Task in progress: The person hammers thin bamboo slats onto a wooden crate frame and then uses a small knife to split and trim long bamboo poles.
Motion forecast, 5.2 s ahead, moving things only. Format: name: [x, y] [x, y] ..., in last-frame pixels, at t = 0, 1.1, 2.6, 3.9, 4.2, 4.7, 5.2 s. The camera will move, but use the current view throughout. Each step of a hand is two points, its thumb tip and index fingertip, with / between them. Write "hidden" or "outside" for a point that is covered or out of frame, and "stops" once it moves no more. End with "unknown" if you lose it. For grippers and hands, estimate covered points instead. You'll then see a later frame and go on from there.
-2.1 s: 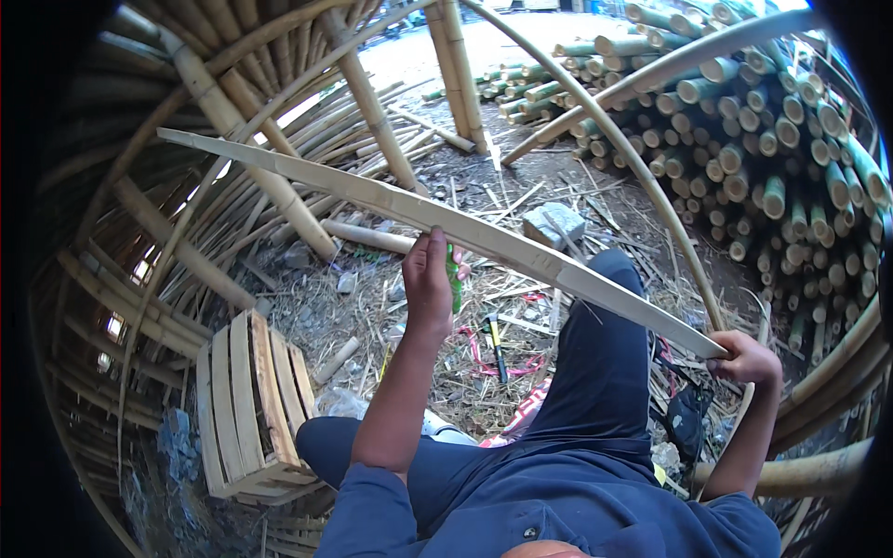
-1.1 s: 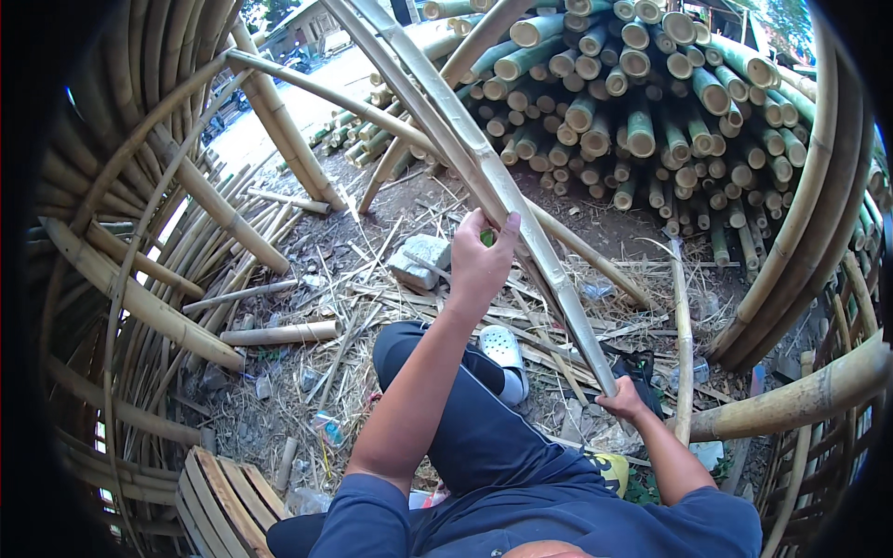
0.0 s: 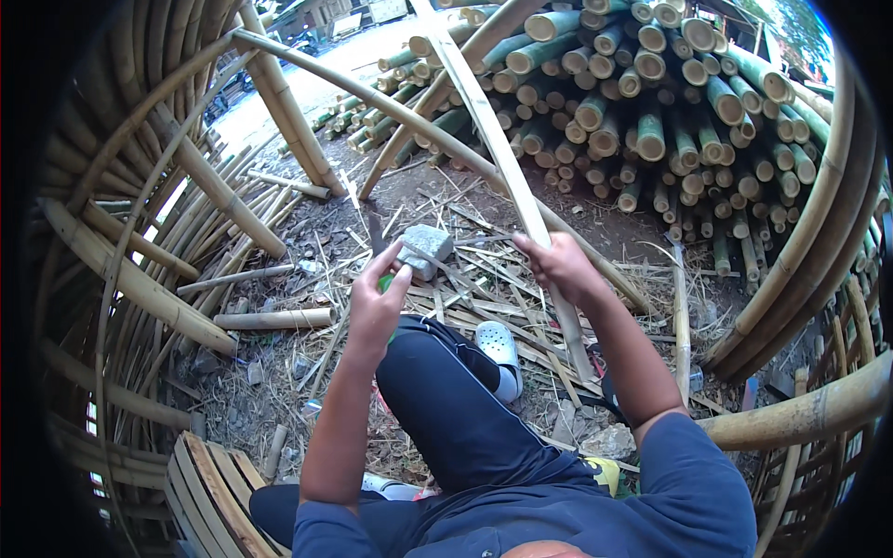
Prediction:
long split bamboo slat: [513, 179] outside hidden hidden hidden hidden hidden
green-handled knife: [381, 265] [316, 378] [405, 243] [422, 285] stops
left hand: [408, 270]/[401, 245] [319, 363]/[317, 345] [401, 250]/[403, 225] [425, 281]/[427, 265] stops
right hand: [516, 239]/[532, 259] outside [544, 333]/[554, 330] [620, 312]/[625, 309] [572, 354]/[579, 337] [522, 360]/[529, 312] [531, 344]/[536, 318]

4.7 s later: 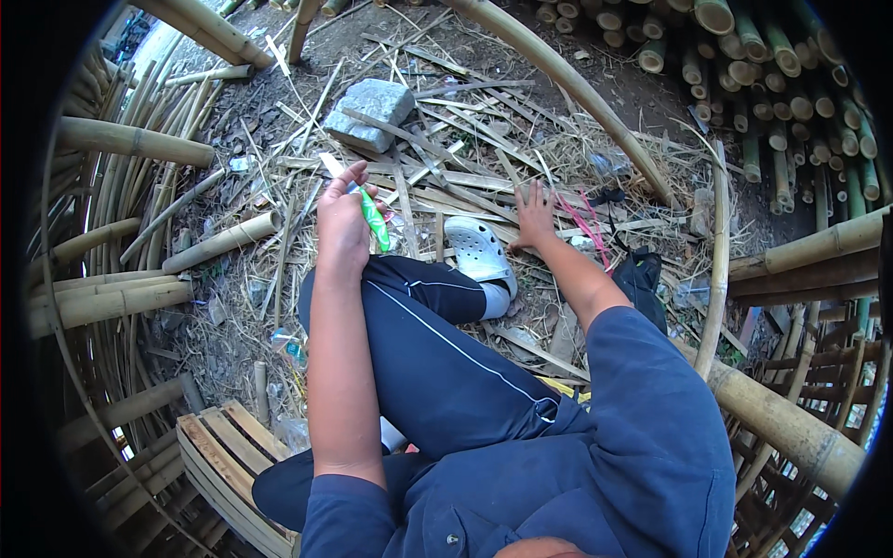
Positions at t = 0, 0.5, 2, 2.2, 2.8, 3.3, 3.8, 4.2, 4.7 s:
green-handled knife: [357, 193] [363, 188] [357, 181] [353, 190] [405, 190] [396, 197] [393, 194] [388, 201] [392, 188]
bundle of thin bamboo strips: [481, 195] [485, 196] [490, 194] [493, 199] [520, 209] [520, 209] [520, 209] [498, 212] [478, 204]
left hand: [364, 193]/[364, 164] [369, 188]/[371, 157] [363, 179]/[363, 149] [355, 190]/[356, 159] [412, 182]/[419, 163] [406, 186]/[409, 169] [402, 179]/[405, 164] [399, 185]/[400, 168] [403, 178]/[408, 163]
right hand: [513, 247]/[521, 185] [524, 224]/[529, 189] [504, 208]/[504, 199] [502, 216]/[513, 196] [591, 242]/[600, 244] [634, 249]/[634, 246] [608, 206]/[622, 192] [511, 237]/[529, 203] [517, 230]/[526, 205]

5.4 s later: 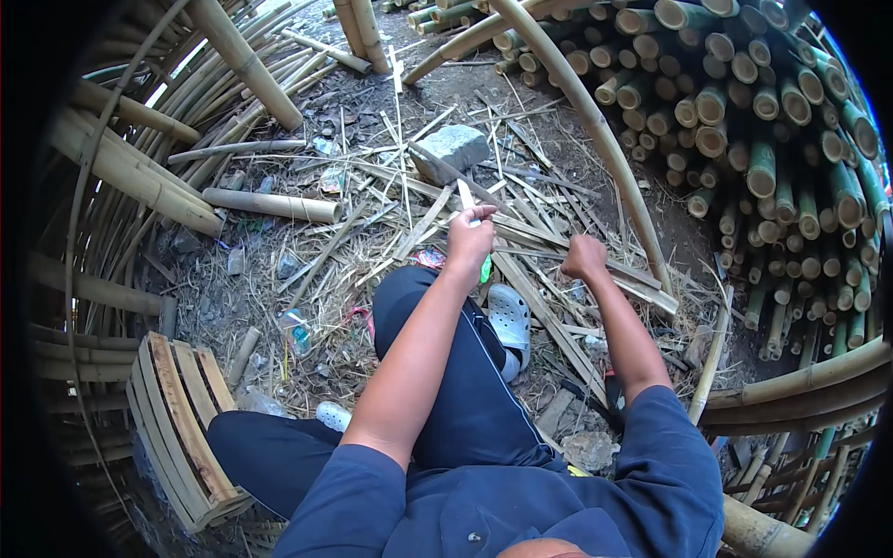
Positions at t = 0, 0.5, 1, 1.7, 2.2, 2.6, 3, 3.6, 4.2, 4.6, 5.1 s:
green-handled knife: [474, 226] [257, 260] [248, 299] [233, 322] [213, 342] [197, 355] [195, 371] [194, 355] [193, 348] [209, 319] [225, 301]
bundle of thin bamboo strips: [547, 244] [520, 136] outside [332, 72] [243, 210] [174, 240] [154, 277] hidden hidden hidden hidden
left hand: [490, 223]/[493, 210] [258, 245]/[252, 221] [246, 288]/[239, 271] [229, 311]/[224, 292] [208, 334]/[201, 315] [191, 348]/[186, 332] [189, 360]/[186, 346] [190, 350]/[186, 340] [184, 343]/[182, 330] [201, 314]/[201, 299] [218, 294]/[219, 280]
right hand: [572, 263]/[577, 256] [566, 132]/[565, 131] outside [483, 80]/[486, 45] [364, 192]/[372, 160] [217, 237]/[226, 192] [181, 264]/[182, 242] [179, 286]/[181, 273] [394, 322]/[411, 302] [402, 293]/[414, 283] [395, 312]/[412, 301]

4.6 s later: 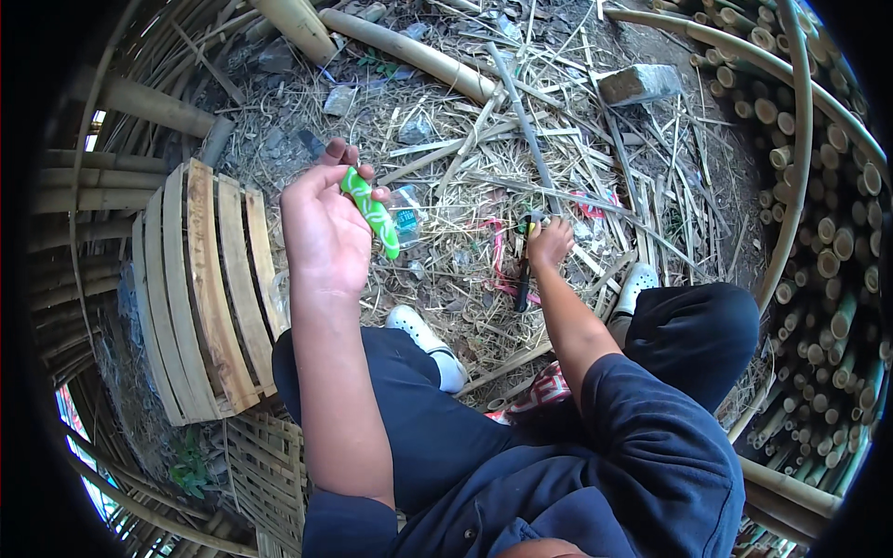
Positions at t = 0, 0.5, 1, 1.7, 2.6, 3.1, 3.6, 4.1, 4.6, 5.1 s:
green-handled knife: [352, 183] [398, 160] [430, 168] [399, 218] [422, 261] [331, 267] [378, 296] [511, 435] [240, 459] [197, 383]
yellow and black hammer: [527, 262] [527, 262] [528, 260] [489, 235] [459, 247] [284, 248] [402, 276] [640, 458] [188, 462] [168, 364]
left hand: [340, 168]/[344, 143] [390, 148]/[393, 125] [445, 175]/[420, 127] [411, 206]/[411, 202] [475, 251]/[441, 245] [374, 228]/[371, 245] [425, 268]/[396, 273] [550, 400]/[529, 338] [253, 406]/[255, 378] [186, 367]/[185, 364]
right hand: [537, 222]/[555, 219] [516, 236]/[536, 232] [530, 245]/[534, 244] [485, 205]/[483, 213] [468, 192]/[476, 168] [404, 264]/[422, 184] [472, 400]/[434, 306] [714, 420]/[702, 388] [523, 493]/[517, 460] [296, 519]/[295, 499]

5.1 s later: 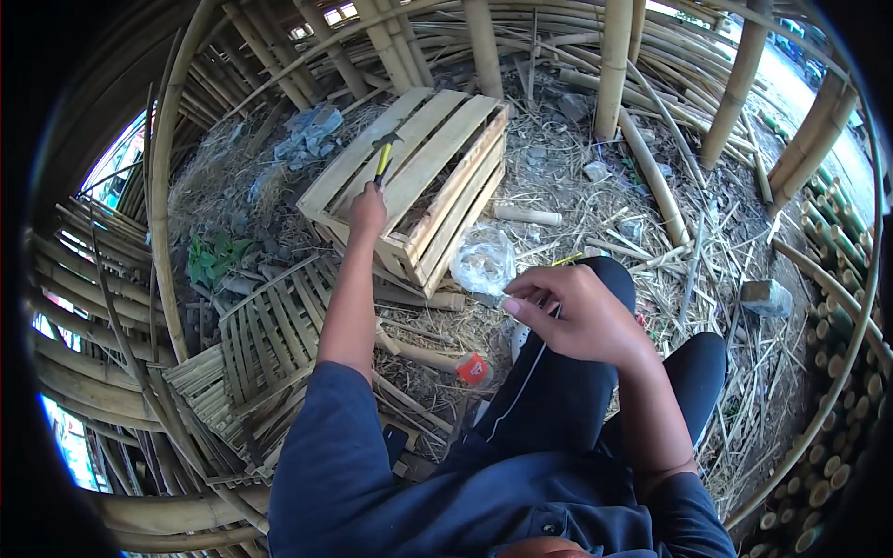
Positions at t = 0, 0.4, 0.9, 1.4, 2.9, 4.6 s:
green-handled knife: [439, 194] [393, 186] [403, 185] [413, 185] [405, 193] [405, 193]
yellow and black hammer: [381, 170] [387, 174] [385, 173] [391, 170] [384, 189] [384, 189]
left hand: [382, 189]/[377, 188] [390, 204]/[384, 181] [394, 186]/[394, 178] [416, 185]/[405, 172] [430, 315]/[436, 299] [383, 373]/[372, 355]
right hand: [513, 303]/[515, 296] [452, 236]/[463, 240] [460, 250]/[469, 255] [469, 255]/[478, 259] [389, 423]/[366, 395] [432, 279]/[377, 334]

